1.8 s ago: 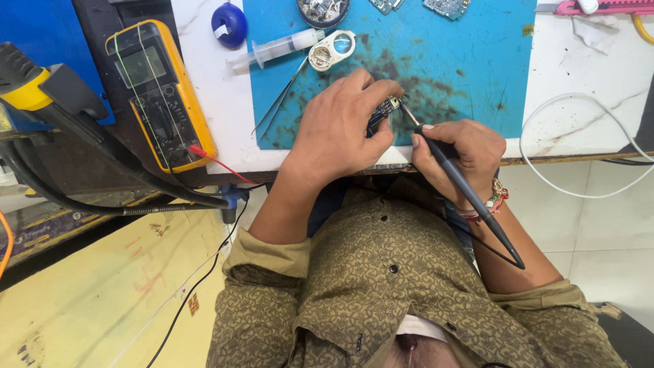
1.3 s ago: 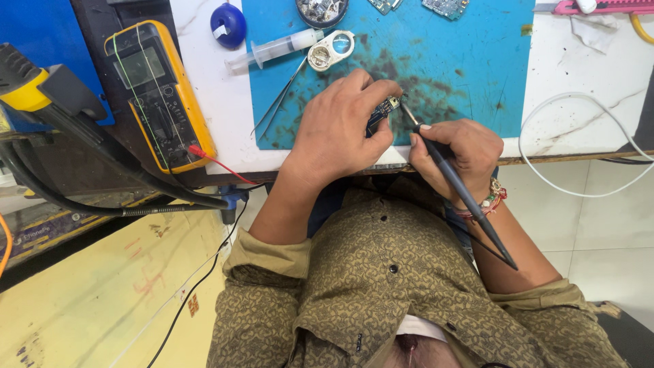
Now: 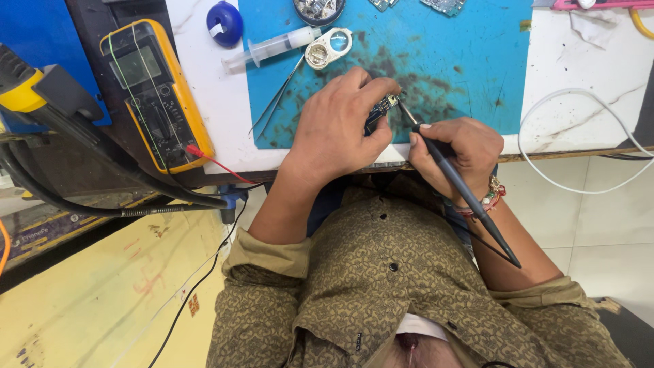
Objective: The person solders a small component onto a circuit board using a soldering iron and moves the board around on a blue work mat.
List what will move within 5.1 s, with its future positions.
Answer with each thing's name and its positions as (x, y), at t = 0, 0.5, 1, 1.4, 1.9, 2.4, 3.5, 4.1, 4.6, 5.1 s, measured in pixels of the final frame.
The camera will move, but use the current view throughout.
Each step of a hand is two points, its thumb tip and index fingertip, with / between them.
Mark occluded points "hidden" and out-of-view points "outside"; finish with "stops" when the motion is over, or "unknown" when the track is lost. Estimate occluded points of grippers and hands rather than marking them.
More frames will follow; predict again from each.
left hand: (384, 125)/(392, 89) (384, 125)/(392, 89) (385, 123)/(393, 87) (381, 124)/(383, 70) (373, 138)/(372, 114) (371, 134)/(373, 117) stops
right hand: (412, 135)/(429, 131) (414, 136)/(430, 133) (421, 129)/(436, 130) (424, 145)/(422, 136) (418, 142)/(432, 140) (410, 140)/(425, 138) stops

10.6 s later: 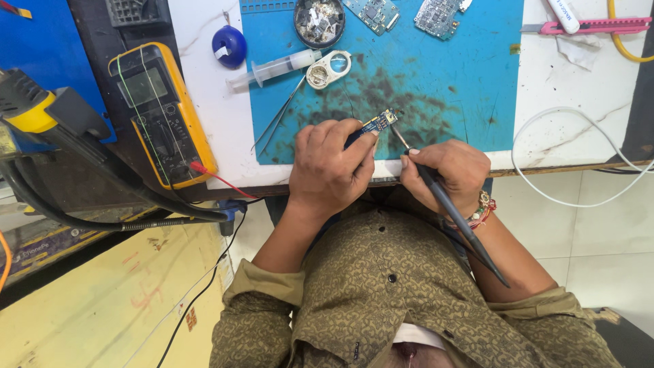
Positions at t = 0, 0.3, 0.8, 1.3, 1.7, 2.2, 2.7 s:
black soldering iron: (449, 204) (449, 205) (449, 205) (448, 206) (448, 206) (454, 206) (465, 207)
small dark blue circuit board: (373, 126) (373, 126) (373, 127) (373, 126) (373, 126) (374, 126) (388, 131)
left hand: (371, 151)/(373, 134) (371, 151)/(373, 135) (370, 151)/(373, 135) (370, 151)/(373, 135) (370, 151)/(373, 135) (374, 154)/(371, 130) (371, 141)/(385, 120)
right hand: (406, 157)/(418, 157) (405, 157)/(418, 157) (405, 157)/(418, 157) (405, 156)/(417, 157) (405, 158)/(417, 157) (418, 156)/(430, 155) (430, 156)/(441, 154)

